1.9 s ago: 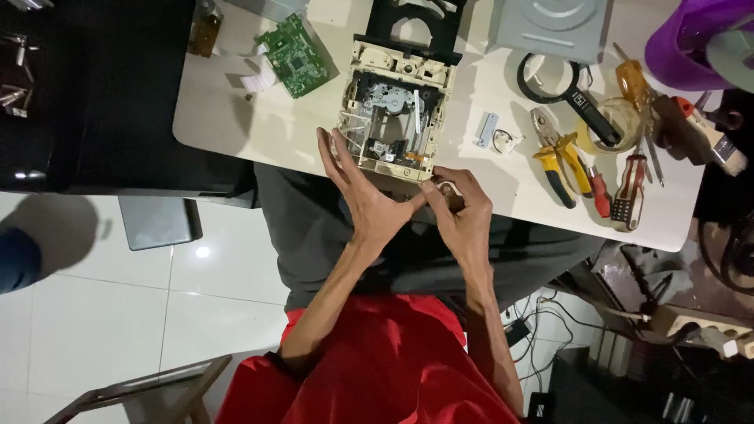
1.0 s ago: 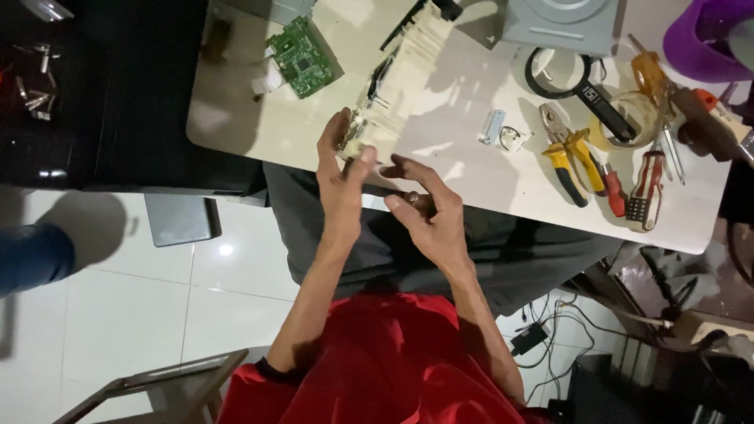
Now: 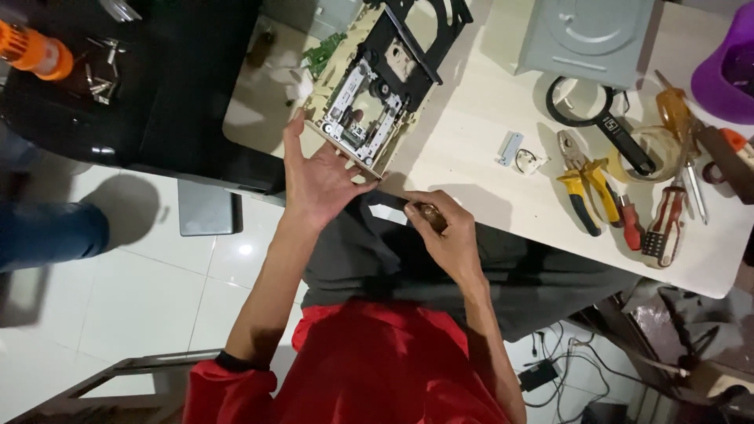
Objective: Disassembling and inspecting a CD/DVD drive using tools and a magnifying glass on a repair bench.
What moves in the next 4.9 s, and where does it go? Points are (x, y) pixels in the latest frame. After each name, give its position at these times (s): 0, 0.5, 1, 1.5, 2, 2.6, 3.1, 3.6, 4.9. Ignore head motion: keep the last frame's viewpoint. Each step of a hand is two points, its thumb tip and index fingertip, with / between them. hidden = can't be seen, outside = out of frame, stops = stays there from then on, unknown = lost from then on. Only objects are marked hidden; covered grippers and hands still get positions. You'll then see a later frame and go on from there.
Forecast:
beige CD/DVD drive chassis with black tray: (383, 73) (383, 72) (387, 72) (383, 73) (382, 71) (373, 78) (373, 82) (363, 81) (380, 105)
small screwdriver with brown handle and orange collar: (430, 216) (432, 219) (440, 228) (451, 243) (459, 252) (475, 268) (469, 261) (425, 230) hidden
left hand: (294, 108)/(351, 113) (296, 106)/(358, 105) (303, 116)/(362, 110) (295, 110)/(357, 108) (289, 109)/(354, 106) (282, 118)/(347, 111) (287, 119)/(349, 111) (282, 108)/(333, 105) (365, 197)/(285, 113)
right hand: (409, 209)/(405, 195) (413, 215)/(410, 201) (423, 220)/(418, 208) (432, 236)/(430, 224) (441, 246)/(438, 236) (458, 262)/(455, 250) (452, 253)/(448, 243) (405, 225)/(402, 204) (419, 198)/(378, 185)

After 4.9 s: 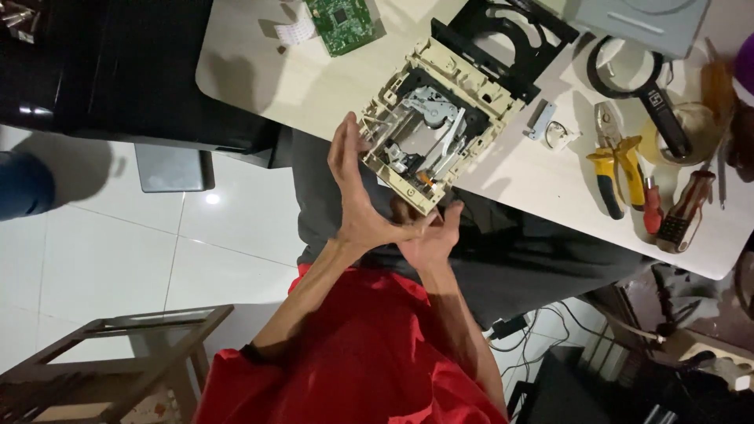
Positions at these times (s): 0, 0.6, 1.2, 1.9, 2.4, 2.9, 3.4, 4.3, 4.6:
beige CD/DVD drive chassis with black tray: (443, 106) (441, 97) (440, 88) (439, 90) (439, 90) (436, 81) (438, 79) (436, 74) (435, 84)
black magnifying glass: (640, 86) (640, 86) (640, 86) (640, 86) (640, 86) (640, 86) (640, 86) (640, 86) (618, 76)
left hand: (437, 224)/(351, 123) (411, 201)/(337, 144) (377, 147)/(377, 151) (381, 153)/(371, 146) (376, 156)/(372, 145) (375, 154)/(369, 139) (376, 146)/(360, 118) (348, 119)/(336, 101) (358, 120)/(349, 107)
right hand: (461, 202)/(416, 184) (447, 192)/(415, 171) (415, 183)/(438, 209) (417, 176)/(438, 203) (414, 175)/(432, 204) (417, 169)/(434, 197) (414, 175)/(423, 197) (711, 155)/(736, 140) (657, 114)/(692, 86)

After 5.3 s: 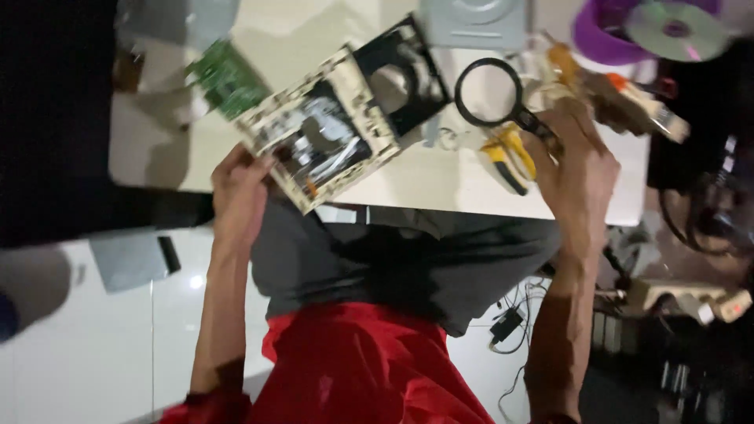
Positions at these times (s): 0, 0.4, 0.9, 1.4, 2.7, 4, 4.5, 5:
black magnifying glass: (509, 108) (353, 185) (326, 205) (327, 207) (440, 134) (540, 109) stops
small screwdriver with brown handle and orange collar: hidden (409, 229) (386, 249) (387, 255) hidden (498, 115) (341, 126) (297, 131)
right hand: (519, 138)/(536, 119) (379, 199)/(381, 176) (353, 208)/(356, 192) (355, 205)/(359, 200) (452, 158)/(472, 141) (492, 101)/(471, 99) (336, 115)/(338, 103) (278, 137)/(280, 120)

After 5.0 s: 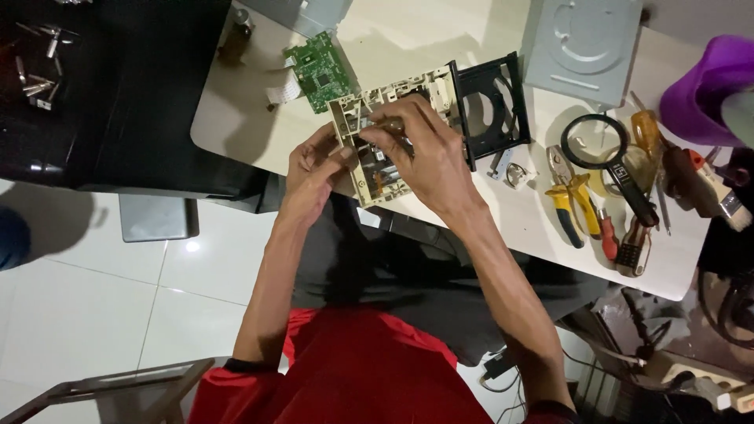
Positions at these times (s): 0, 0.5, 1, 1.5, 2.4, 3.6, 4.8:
beige CD/DVD drive chassis with black tray: (422, 127) (426, 129) (425, 131) (424, 136) (411, 139) (415, 132) (413, 132)
right hand: (366, 131)/(373, 115) (369, 131)/(373, 116) (358, 141)/(372, 130) (362, 134)/(376, 134) (366, 132)/(372, 130) (372, 128)/(383, 136) (375, 132)/(379, 140)

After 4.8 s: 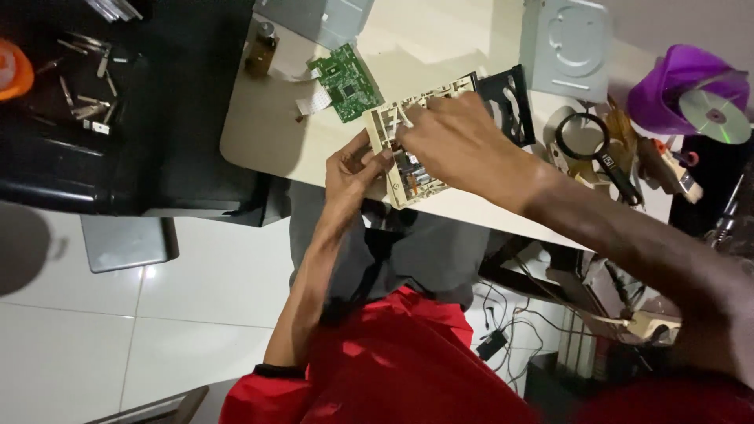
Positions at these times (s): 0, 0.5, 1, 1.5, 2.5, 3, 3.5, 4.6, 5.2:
beige CD/DVD drive chassis with black tray: (445, 133) (450, 134) (459, 134) (453, 130) (460, 137) (454, 139) (464, 137) (455, 133) (451, 130)
small screwdriver with brown handle and orange collar: hidden (454, 156) (458, 180) (455, 183) hidden hidden hidden hidden hidden
left hand: (391, 157)/(376, 130) (387, 154)/(368, 121) (394, 157)/(370, 114) (389, 154)/(367, 112) (390, 161)/(371, 119) stops
right hand: (420, 134)/(420, 142) (456, 162)/(447, 153) (457, 178)/(451, 160) (447, 183)/(448, 164) (520, 193)/(510, 182) (620, 316)/(615, 298) outside (440, 155)/(436, 152) (435, 152)/(431, 144)

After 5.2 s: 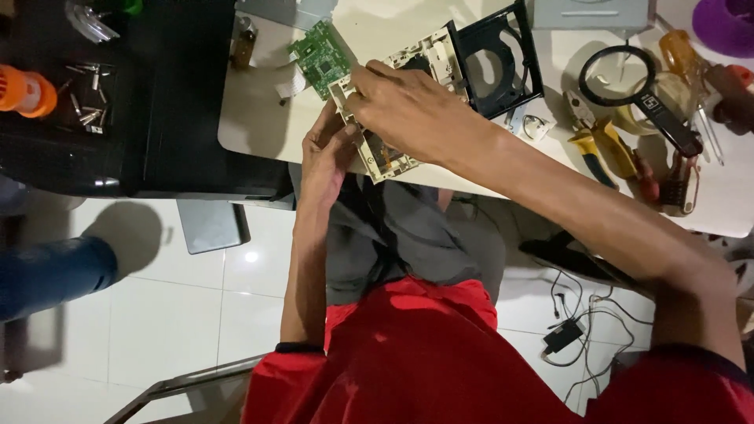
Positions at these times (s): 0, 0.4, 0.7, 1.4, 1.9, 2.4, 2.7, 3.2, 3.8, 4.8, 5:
beige CD/DVD drive chassis with black tray: (426, 92) (427, 90) (429, 86) (434, 93) (431, 111) (422, 113) (424, 114) (439, 97) (437, 86) (408, 82) (409, 82)
left hand: (351, 133)/(342, 97) (348, 132)/(342, 98) (350, 126)/(356, 118) (356, 131)/(347, 108) (366, 136)/(355, 110) (358, 146)/(359, 115) (361, 145)/(360, 115) (366, 127)/(359, 104) (367, 116)/(352, 89) (354, 128)/(330, 94) (351, 134)/(327, 100)
right hand: (379, 113)/(373, 105) (368, 99)/(365, 103) (349, 108)/(351, 111) (359, 117)/(376, 130) (360, 121)/(379, 124) (375, 119)/(387, 116) (387, 116)/(391, 116) (372, 101)/(383, 109) (383, 86)/(389, 78) (419, 131)/(443, 142) (420, 128)/(444, 138)

